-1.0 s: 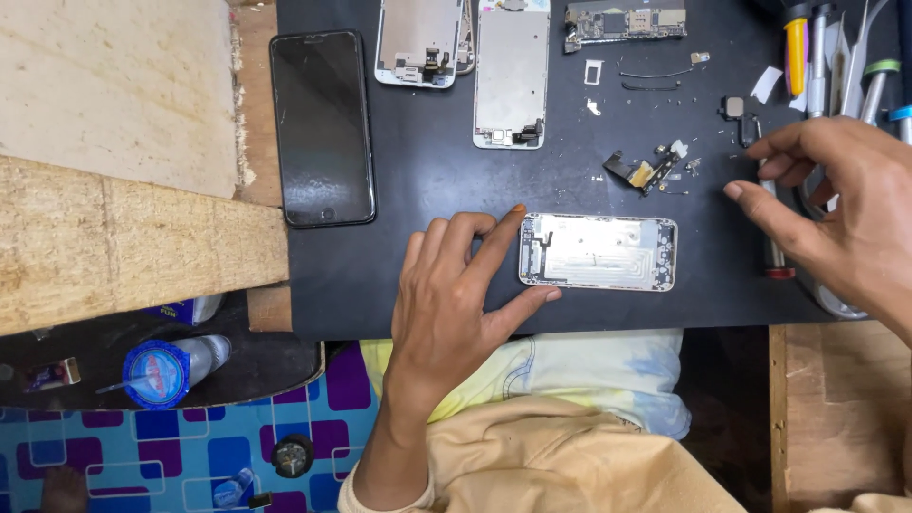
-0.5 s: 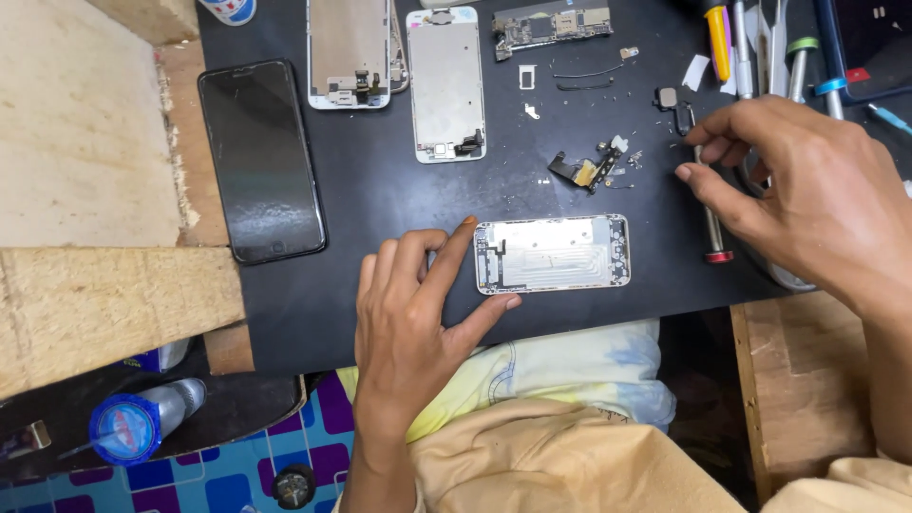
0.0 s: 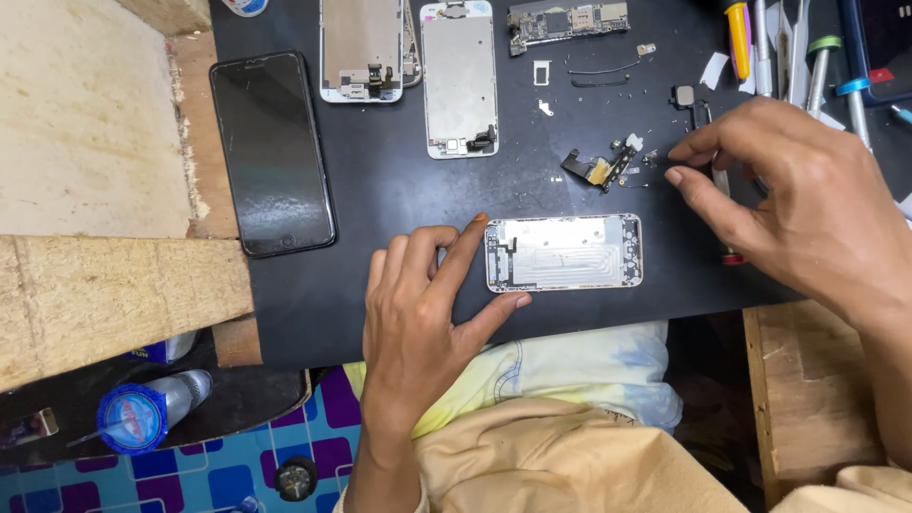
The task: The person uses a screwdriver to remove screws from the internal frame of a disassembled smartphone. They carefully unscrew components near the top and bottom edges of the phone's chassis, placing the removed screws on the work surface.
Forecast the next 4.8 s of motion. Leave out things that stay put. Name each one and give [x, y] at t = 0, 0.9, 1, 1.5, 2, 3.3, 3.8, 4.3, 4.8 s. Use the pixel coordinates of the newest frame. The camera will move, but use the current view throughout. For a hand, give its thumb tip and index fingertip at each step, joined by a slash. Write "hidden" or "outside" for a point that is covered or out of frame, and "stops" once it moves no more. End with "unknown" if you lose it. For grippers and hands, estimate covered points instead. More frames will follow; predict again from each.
silver phone chassis: [563, 252] [563, 252] [563, 252] [563, 252] [560, 252] [547, 249] [533, 257] [523, 268] [526, 269]
left hand: [527, 293]/[483, 221] [527, 295]/[483, 221] [525, 295]/[482, 221] [524, 294]/[482, 223] [521, 293]/[479, 222] [491, 270]/[471, 227] [475, 264]/[463, 227] [468, 258]/[454, 217] [474, 258]/[463, 215]
right hand: [677, 172]/[686, 162] [626, 197]/[624, 179] [614, 190]/[611, 169] [589, 193]/[578, 167] [579, 305]/[569, 212] [546, 302]/[580, 216] [516, 302]/[567, 231] [529, 289]/[563, 248] [558, 268]/[565, 251]

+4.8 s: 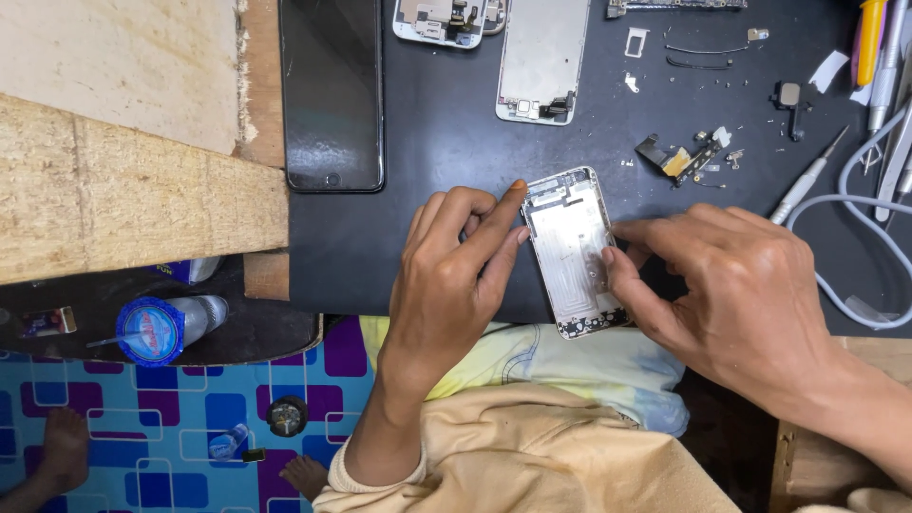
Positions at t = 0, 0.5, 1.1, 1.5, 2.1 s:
left hand: [523, 230]/[523, 182] [536, 238]/[525, 183] [527, 233]/[524, 178] [511, 227]/[525, 178] [504, 226]/[522, 175]
right hand: [612, 255]/[622, 239] [625, 258]/[620, 232] [625, 352]/[618, 207] [617, 336]/[611, 205] [608, 355]/[611, 211]

